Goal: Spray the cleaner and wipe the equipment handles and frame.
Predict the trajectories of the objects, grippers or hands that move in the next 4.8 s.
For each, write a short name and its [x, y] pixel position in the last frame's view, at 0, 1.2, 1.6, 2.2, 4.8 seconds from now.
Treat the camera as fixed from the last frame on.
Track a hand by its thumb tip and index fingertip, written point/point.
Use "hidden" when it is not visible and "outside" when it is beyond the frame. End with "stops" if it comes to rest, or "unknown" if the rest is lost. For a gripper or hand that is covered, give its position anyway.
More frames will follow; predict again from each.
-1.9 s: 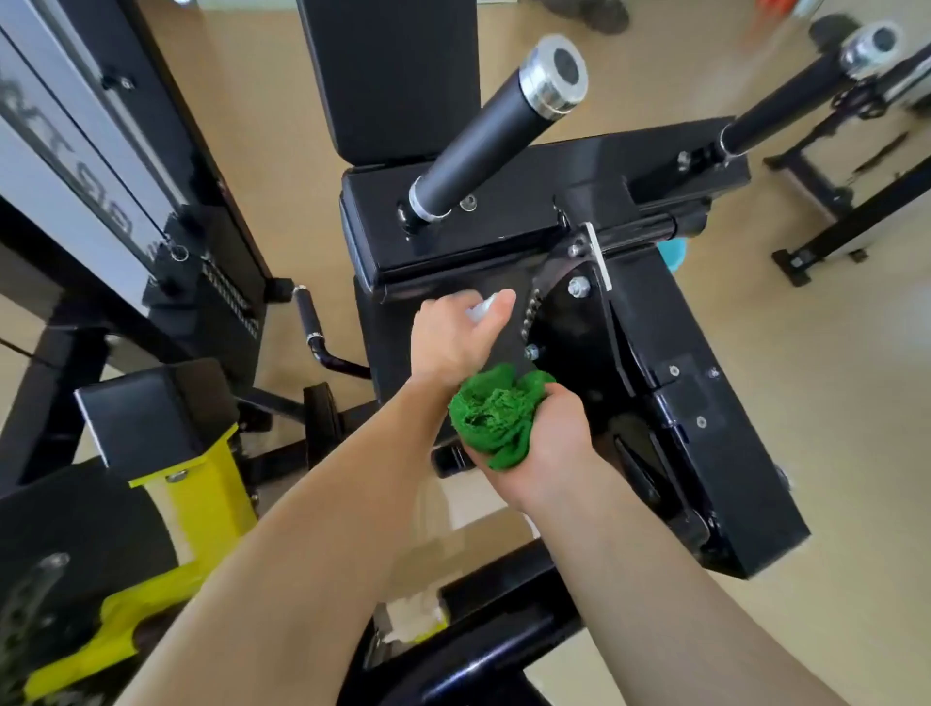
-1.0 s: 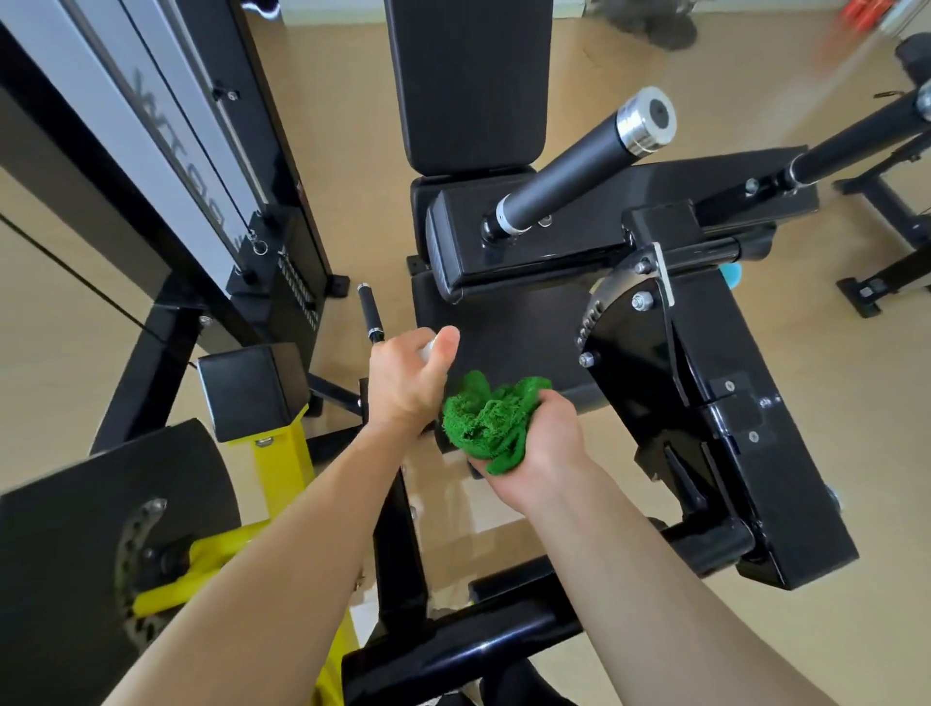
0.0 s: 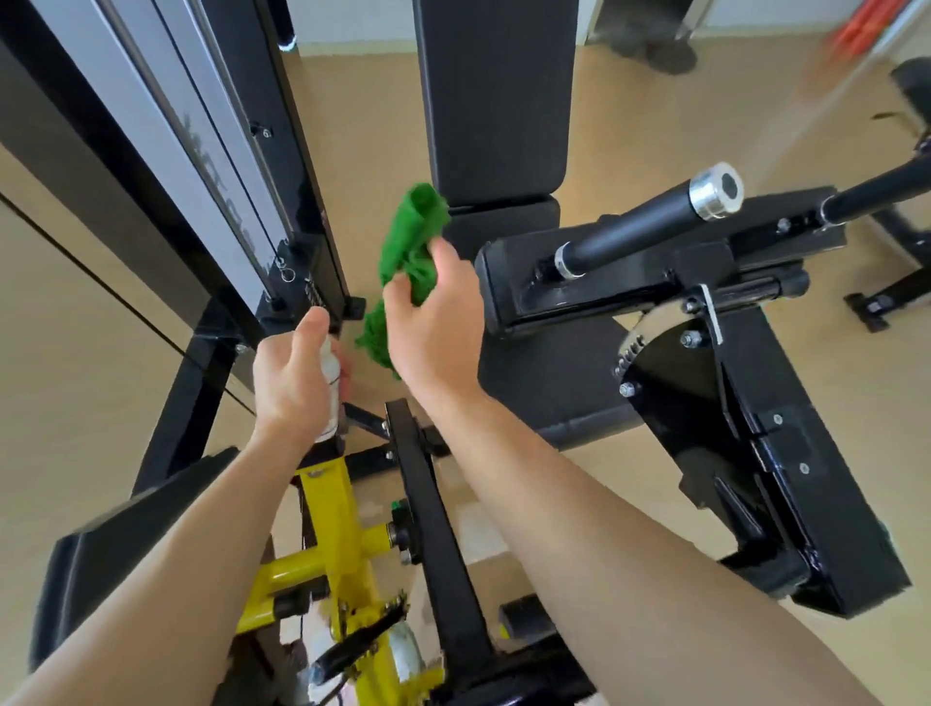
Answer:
green cloth: [407, 262] [537, 327] [564, 323] [609, 317] hidden
small white spray bottle: [329, 387] [392, 409] [400, 414] [399, 404] [394, 410]
left hand: [314, 313]/[333, 374] [394, 338]/[408, 405] [409, 343]/[416, 412] [412, 331]/[416, 404] [406, 344]/[410, 406]
right hand: [404, 273]/[415, 241] [572, 325]/[592, 331] unknown

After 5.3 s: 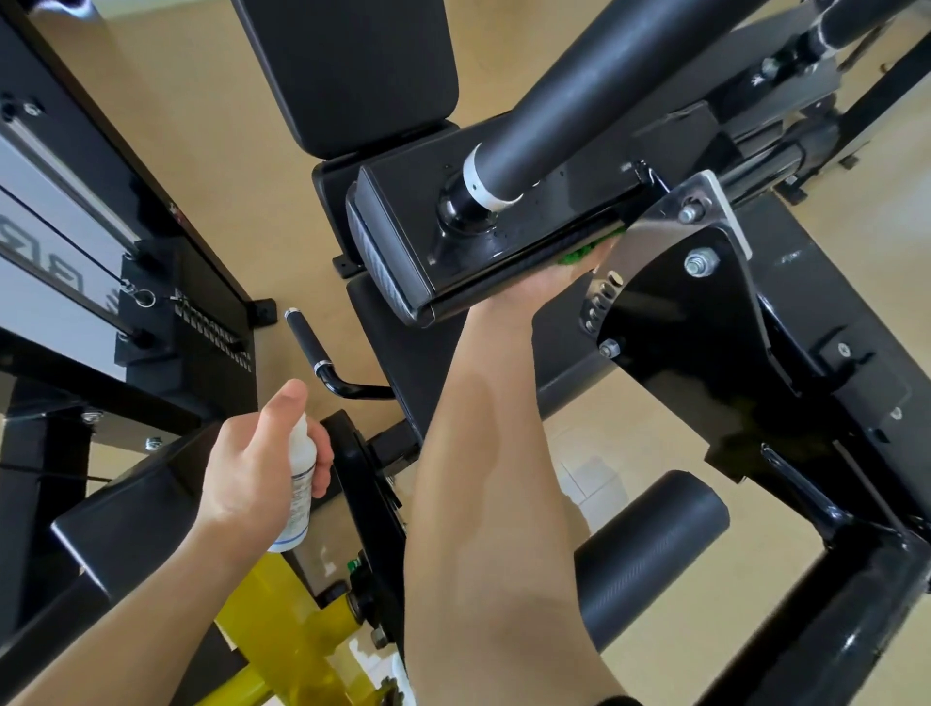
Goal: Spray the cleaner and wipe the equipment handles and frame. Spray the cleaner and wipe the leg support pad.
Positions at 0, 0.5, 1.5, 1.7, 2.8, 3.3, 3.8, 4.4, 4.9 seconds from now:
green cloth: hidden [375, 300] [555, 269] [388, 367] outside [700, 646] [584, 500] [625, 478] [665, 396]
small white spray bottle: [298, 483] [300, 463] [260, 539] [277, 574] outside [639, 704] [526, 524] [554, 505] [612, 463]
left hand: [294, 385]/[328, 469] [286, 356]/[324, 445] [218, 399]/[288, 505] [227, 421]/[309, 530] outside [602, 628]/[647, 689] [498, 499]/[521, 513] [537, 467]/[562, 496] [613, 426]/[617, 460]

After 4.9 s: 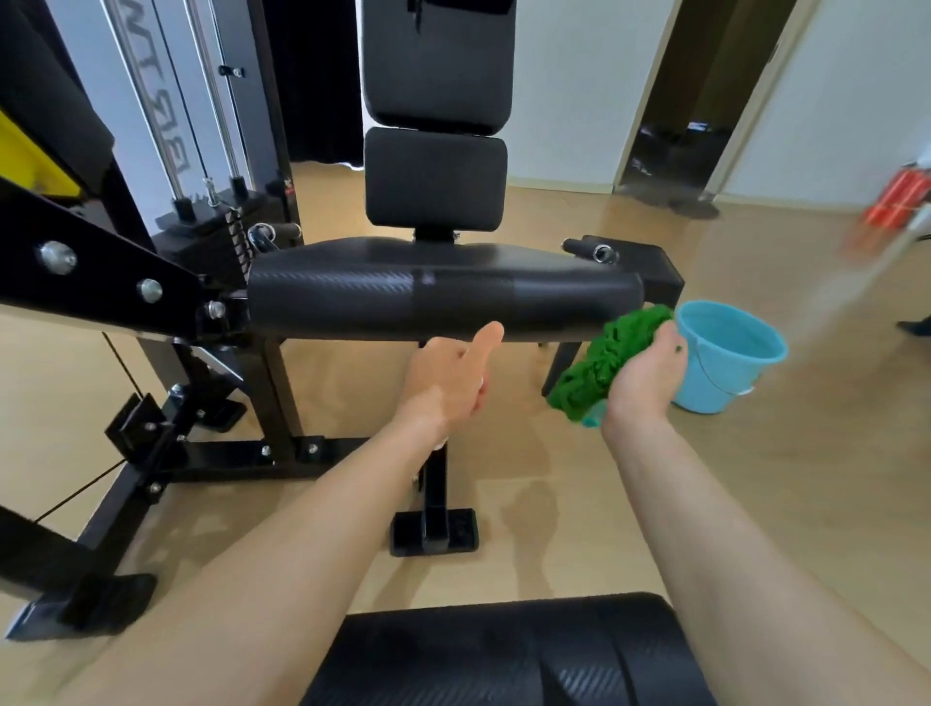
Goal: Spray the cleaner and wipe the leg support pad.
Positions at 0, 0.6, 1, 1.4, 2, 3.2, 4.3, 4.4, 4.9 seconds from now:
green cloth: [608, 360] [309, 284] [596, 287] [441, 279] [396, 311] [536, 449] outside outside outside
small white spray bottle: [477, 390] [240, 395] [319, 409] [288, 388] [289, 409] [401, 514] outside outside outside
left hand: [491, 321]/[484, 387] [230, 296]/[263, 377] [317, 313]/[341, 393] [271, 293]/[310, 366] [271, 316]/[308, 386] [418, 386]/[429, 490] outside outside outside
right hand: [666, 323]/[641, 318] [273, 330]/[264, 285] [555, 303]/[570, 273] [378, 283]/[389, 261] [385, 352]/[354, 309] [561, 387]/[549, 410] outside outside outside

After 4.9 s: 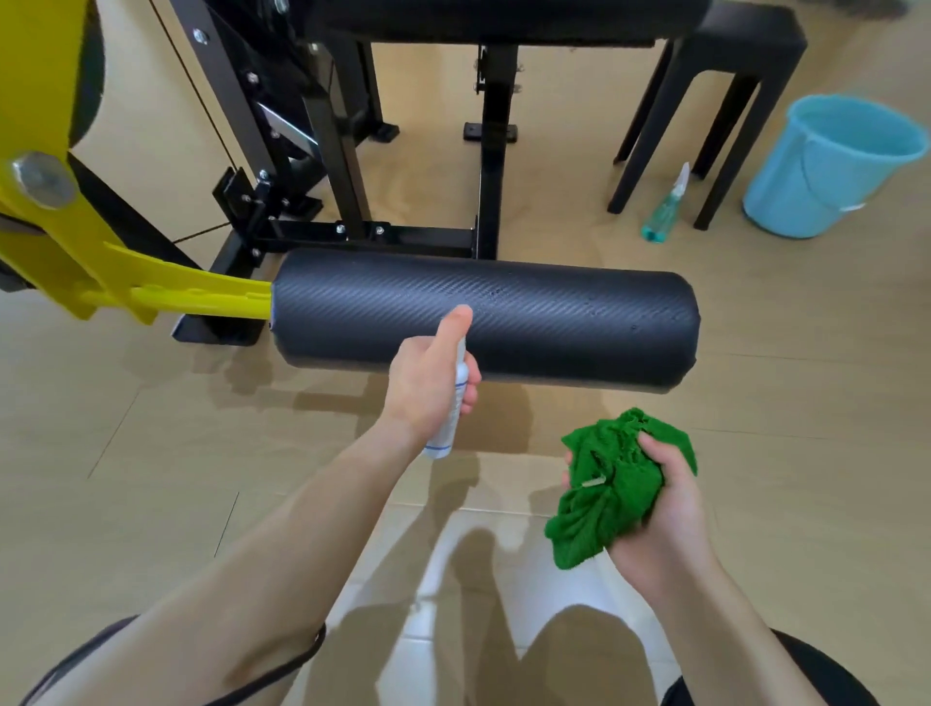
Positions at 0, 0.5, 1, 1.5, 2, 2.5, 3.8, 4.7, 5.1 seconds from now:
green cloth: [614, 480] [691, 484] [567, 419] [423, 289] [489, 305] [452, 295] [460, 316] [379, 232] [403, 203]
small white spray bottle: [452, 400] [536, 422] [360, 410] [254, 385] [266, 391] [289, 380] [311, 368] [320, 396] [295, 385]
black cylindrical leg roller pad: [487, 317] [487, 317] [487, 317] [487, 317] [487, 317] [487, 317] [487, 317] [509, 319] [477, 319]
left hand: [464, 309]/[475, 383] [568, 336]/[560, 401] [361, 324]/[376, 396] [215, 290]/[258, 352] [240, 295]/[278, 360] [260, 283]/[300, 350] [288, 278]/[327, 339] [308, 313]/[339, 376] [282, 304]/[308, 359]
right hand: [632, 435]/[592, 426] [697, 446]/[675, 441] [550, 394]/[549, 392] [361, 305]/[380, 253] [440, 316]/[458, 286] [420, 320]/[427, 287] [397, 316]/[409, 287] [355, 224]/[370, 211] [390, 185]/[409, 170]

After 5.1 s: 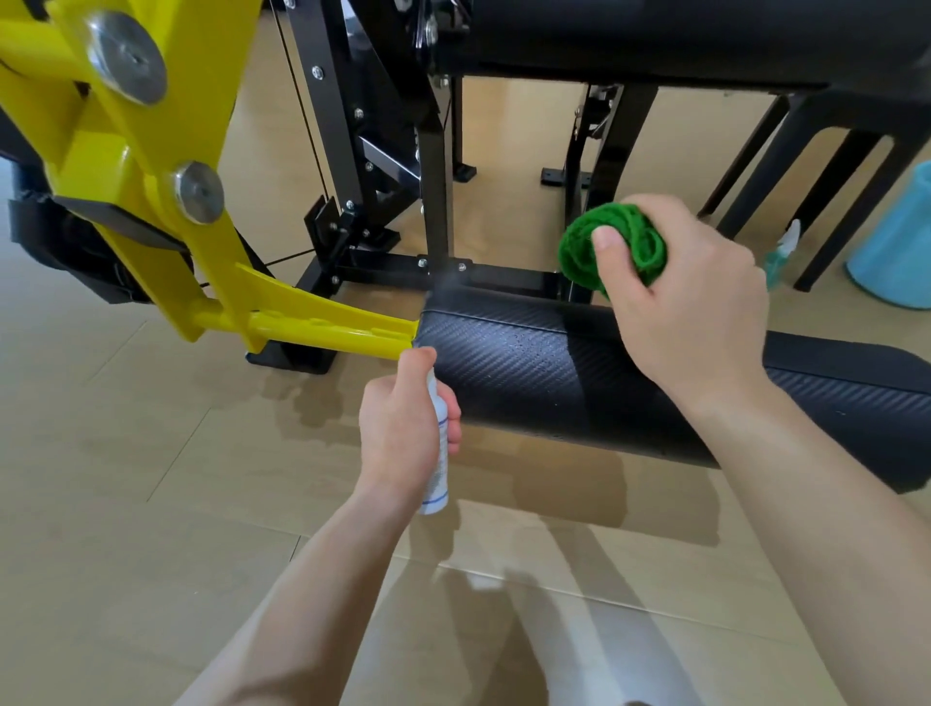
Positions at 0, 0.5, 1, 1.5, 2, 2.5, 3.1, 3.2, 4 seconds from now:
green cloth: [611, 245] [836, 327] outside [768, 393] [872, 410] [496, 322] [469, 310] [486, 308] [883, 395]
small white spray bottle: [438, 448] [588, 505] [783, 548] [635, 477] [551, 441] [395, 415] [351, 447] [354, 442] [591, 452]
left hand: [431, 350]/[454, 418] [613, 392]/[614, 476] [816, 442]/[816, 524] [655, 356]/[650, 447] [551, 316]/[569, 413] [371, 285]/[411, 367] [317, 324]/[362, 397] [324, 319]/[369, 394] [593, 328]/[615, 421]
right hand: [613, 223]/[616, 206] [883, 306]/[870, 282] outside [675, 370]/[683, 333] [769, 370]/[774, 349] [452, 362]/[451, 323] [340, 323]/[358, 313] [352, 324]/[367, 306] [812, 381]/[852, 365]

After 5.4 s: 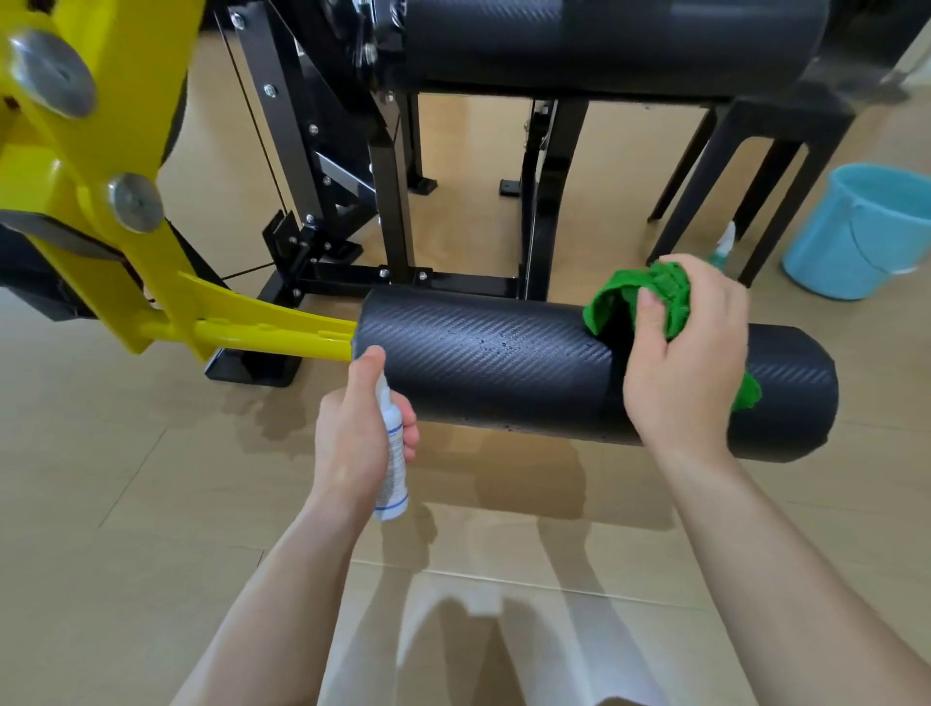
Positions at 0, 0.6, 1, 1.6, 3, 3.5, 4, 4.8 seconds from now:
green cloth: [640, 306] [794, 362] outside [637, 364] [377, 348] [589, 328] [567, 281] [727, 374]
small white spray bottle: [391, 454] [560, 504] [660, 553] [523, 454] [292, 453] [390, 486] [376, 472] [509, 463]
left hand: [373, 352]/[406, 423] [585, 399]/[584, 472] [724, 429]/[704, 500] [532, 341]/[549, 427] [269, 346]/[305, 413] [404, 376]/[414, 457] [369, 369]/[395, 443] [531, 370]/[532, 440]
right hand: [652, 293]/[668, 261] [833, 351]/[844, 318] outside [606, 395]/[618, 341] [370, 402]/[351, 353] [571, 343]/[580, 309] [557, 278]/[566, 262] [739, 360]/[724, 347]

